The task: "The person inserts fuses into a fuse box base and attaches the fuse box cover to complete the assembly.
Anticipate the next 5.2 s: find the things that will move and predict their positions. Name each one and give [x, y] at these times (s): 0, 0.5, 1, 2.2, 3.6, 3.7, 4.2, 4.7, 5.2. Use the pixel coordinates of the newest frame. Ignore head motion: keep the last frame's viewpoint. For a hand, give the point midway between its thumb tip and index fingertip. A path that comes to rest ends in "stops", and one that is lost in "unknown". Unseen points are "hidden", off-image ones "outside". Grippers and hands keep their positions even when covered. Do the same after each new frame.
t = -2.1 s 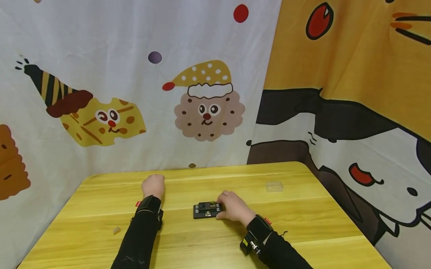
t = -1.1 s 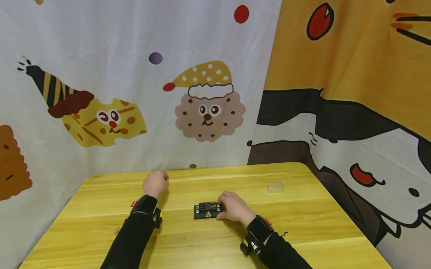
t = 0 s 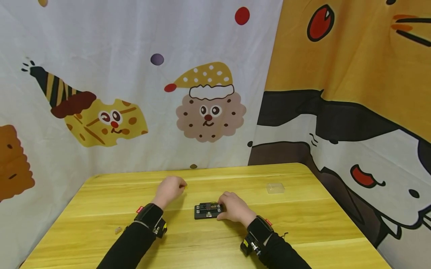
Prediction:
small yellow blade fuse: [185, 189] [194, 194] [200, 200] hidden hidden hidden hidden hidden hidden
left hand: [187, 188] [195, 194] [203, 199] [204, 205] stops

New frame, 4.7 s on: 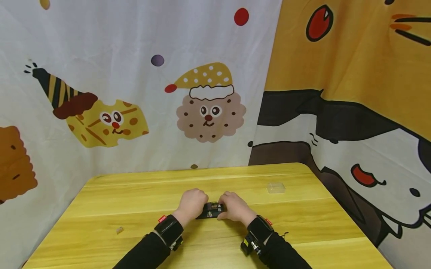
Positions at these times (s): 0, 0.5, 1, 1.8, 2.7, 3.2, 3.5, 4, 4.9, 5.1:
left hand: [204, 204] [204, 206] [203, 207] [182, 211] [143, 219] [129, 225] [123, 230] [121, 234] stops

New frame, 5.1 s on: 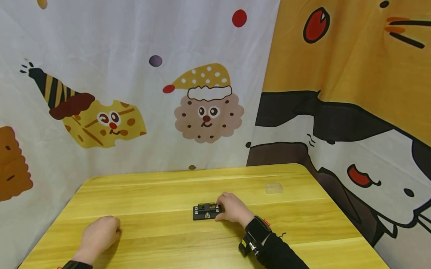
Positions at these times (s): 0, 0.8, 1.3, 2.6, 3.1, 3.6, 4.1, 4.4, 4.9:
small tan blade fuse: hidden hidden hidden [180, 211] [195, 207] [201, 207] hidden hidden hidden
left hand: [116, 234] [113, 235] [124, 229] [183, 212] [195, 209] [202, 208] stops

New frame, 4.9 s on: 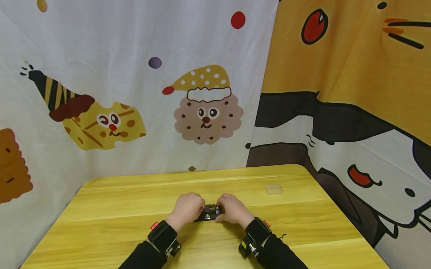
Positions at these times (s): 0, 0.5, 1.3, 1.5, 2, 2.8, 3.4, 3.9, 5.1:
right hand: [218, 216] [218, 216] [218, 215] [218, 215] [218, 215] [218, 215] [218, 215] [218, 215] [245, 201]

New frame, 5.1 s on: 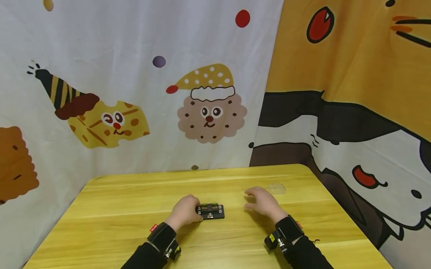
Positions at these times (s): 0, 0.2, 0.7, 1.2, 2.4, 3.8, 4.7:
clear plastic fuse box cover: [277, 189] [277, 189] [277, 189] [276, 189] [243, 193] [211, 202] [210, 205]
right hand: [248, 200] [259, 193] [280, 188] [282, 189] [249, 192] [215, 202] [214, 205]

